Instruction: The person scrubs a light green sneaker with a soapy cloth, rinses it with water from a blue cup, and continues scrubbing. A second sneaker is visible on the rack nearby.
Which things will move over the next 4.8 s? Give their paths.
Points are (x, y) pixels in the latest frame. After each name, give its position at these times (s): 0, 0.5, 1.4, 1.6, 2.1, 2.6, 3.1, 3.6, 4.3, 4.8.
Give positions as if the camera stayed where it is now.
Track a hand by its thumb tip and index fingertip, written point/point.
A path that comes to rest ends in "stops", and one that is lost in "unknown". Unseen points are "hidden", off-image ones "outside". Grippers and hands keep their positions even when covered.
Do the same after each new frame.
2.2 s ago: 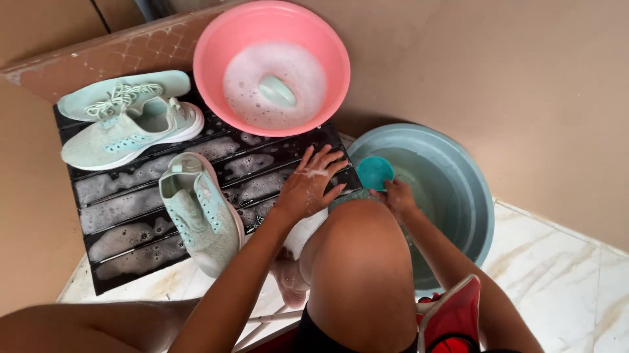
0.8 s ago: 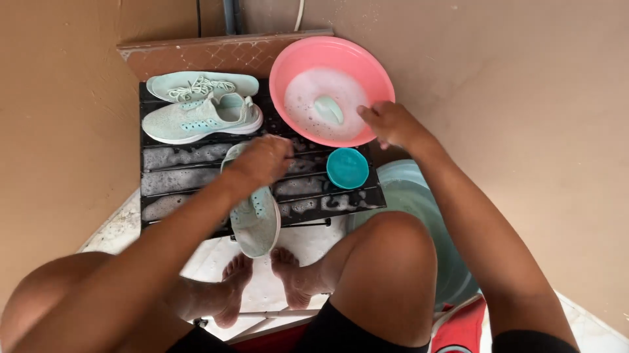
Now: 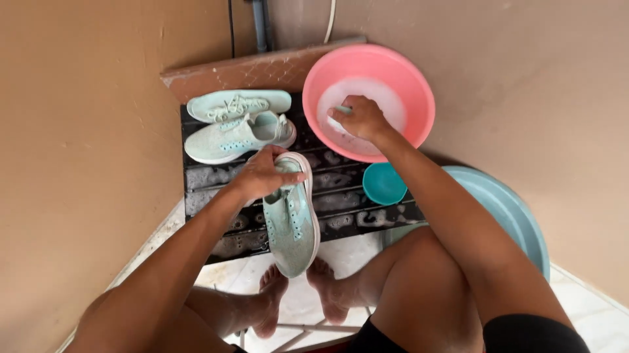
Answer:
light green sneaker: (291, 216) (286, 187) (275, 204) (275, 205) (280, 210) (276, 215) (285, 206) (282, 211) (283, 214) (280, 207)
pale green scrub brush: (340, 116) (334, 102) (297, 168) (286, 178) (301, 173) (287, 190) (302, 171) (290, 177) (301, 174) (299, 179)
left hand: (306, 176)/(284, 154) (286, 184)/(274, 143) (283, 208)/(278, 177) (285, 206)/(281, 180) (283, 209)/(287, 185) (280, 202)/(277, 184) (284, 205)/(283, 181) (282, 203)/(277, 177) (287, 213)/(286, 186) (282, 209)/(279, 183)
right hand: (333, 110)/(342, 111) (320, 100)/(338, 99) (306, 148)/(305, 174) (292, 159)/(297, 186) (310, 157)/(307, 177) (290, 176)/(299, 199) (312, 155)/(310, 179) (294, 162)/(306, 188) (309, 148)/(308, 167) (306, 161)/(304, 181)

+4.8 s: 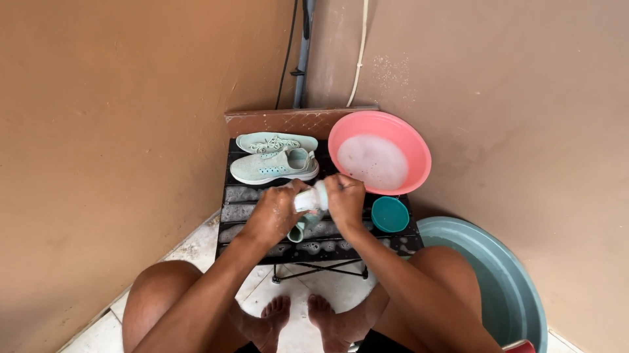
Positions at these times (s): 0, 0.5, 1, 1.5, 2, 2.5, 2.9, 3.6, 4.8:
light green sneaker: (307, 211) (307, 206) (307, 209) (312, 198) (307, 203) (315, 204) (312, 205) (305, 197) (298, 196)
pale green scrub brush: (322, 194) (324, 186) (318, 191) (336, 174) (333, 183) (332, 174) (333, 186) (334, 173) (327, 185)
left hand: (307, 214)/(308, 193) (301, 203)/(306, 186) (303, 196)/(306, 182) (308, 199)/(315, 182) (317, 195)/(320, 184) (317, 202)/(323, 195) (306, 210)/(314, 198) (307, 193)/(301, 184) (303, 188)/(289, 181)
right hand: (330, 179)/(327, 195) (330, 174)/(336, 191) (322, 176)/(321, 197) (344, 159)/(349, 176) (342, 168)/(350, 190) (334, 158)/(345, 176) (335, 166)/(343, 185) (343, 157)/(351, 180) (336, 167)/(340, 190)

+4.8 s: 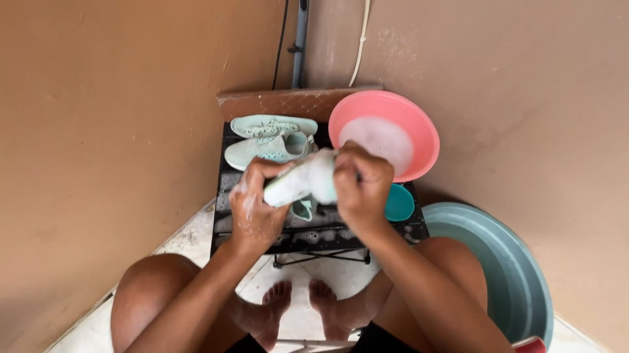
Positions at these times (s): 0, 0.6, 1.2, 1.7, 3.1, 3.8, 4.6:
light green sneaker: (294, 187) (293, 197) (291, 201) (296, 201) (295, 199) (297, 203) (301, 206)
pale green scrub brush: (325, 176) (314, 182) (304, 187) (314, 184) (318, 181) stops
left hand: (299, 179)/(284, 172) (292, 200)/(286, 180) (287, 198)/(291, 188) (289, 199)/(293, 188) (289, 197)/(297, 181) (286, 206)/(297, 190) (284, 211)/(297, 191)
right hand: (336, 156)/(340, 181) (322, 166)/(318, 186) (314, 168)/(308, 184) (323, 169)/(320, 189) (324, 164)/(322, 175) (325, 168)/(327, 189) (321, 163)/(326, 176)

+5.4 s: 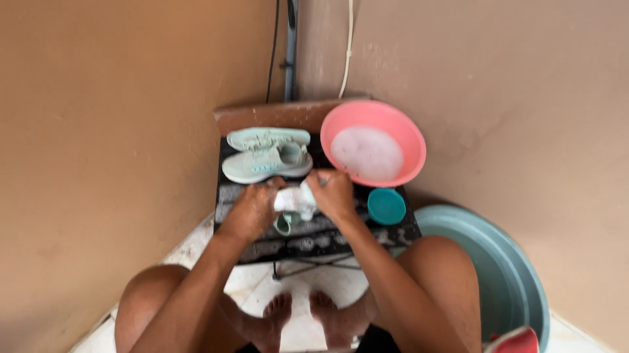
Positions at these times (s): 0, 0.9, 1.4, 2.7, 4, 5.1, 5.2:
light green sneaker: (290, 205) (298, 208) (296, 206) (294, 203) (302, 199) (306, 201) (297, 198)
left hand: (282, 205)/(288, 188) (287, 212)/(294, 193) (283, 208)/(289, 189) (283, 199)/(285, 184) (290, 202)/(290, 185) (307, 198)/(312, 175) (309, 195)/(313, 171)
right hand: (311, 173)/(314, 186) (319, 168)/(320, 185) (308, 171)/(312, 188) (304, 171)/(307, 192) (318, 168)/(320, 188) (317, 171)/(318, 185) (301, 187)/(307, 206)

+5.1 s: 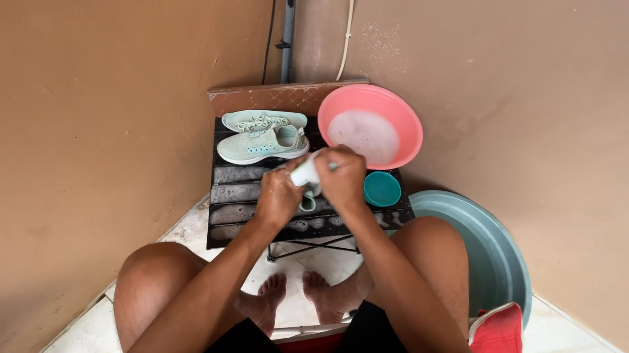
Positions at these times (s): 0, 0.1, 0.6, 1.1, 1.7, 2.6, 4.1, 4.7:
light green sneaker: (307, 184) (297, 181) (311, 181) (297, 194) (309, 184) (285, 191) stops
pale green scrub brush: (316, 167) (304, 178) (323, 162) (302, 183) (324, 168) (313, 170) (310, 173) (308, 177)
left hand: (307, 182)/(313, 158) (309, 178)/(314, 155) (308, 177)/(312, 158) (314, 181)/(318, 159) (308, 182)/(316, 166) (278, 200)/(277, 171) (285, 207)/(284, 163) (280, 189)/(277, 179)
right hand: (318, 155)/(319, 168) (302, 169)/(308, 189) (331, 148)/(336, 167) (299, 176)/(304, 194) (330, 151)/(330, 171) (307, 160)/(318, 170) (319, 156)/(318, 176) (317, 160)/(316, 178)

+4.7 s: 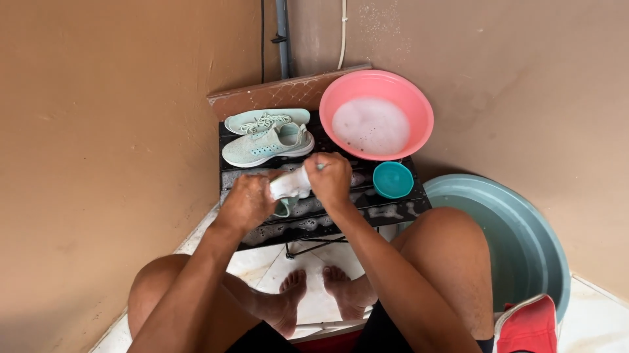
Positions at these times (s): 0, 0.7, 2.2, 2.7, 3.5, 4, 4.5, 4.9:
pale green scrub brush: (307, 175) (305, 173) (305, 164) (306, 170) (298, 173) (301, 173) (293, 177) (298, 174)
right hand: (315, 156)/(315, 175) (315, 154)/(314, 176) (305, 144)/(305, 161) (311, 151)/(311, 171) (302, 158)/(305, 182) (307, 156)/(306, 179) (294, 164)/(297, 180) (294, 159)/(298, 180)

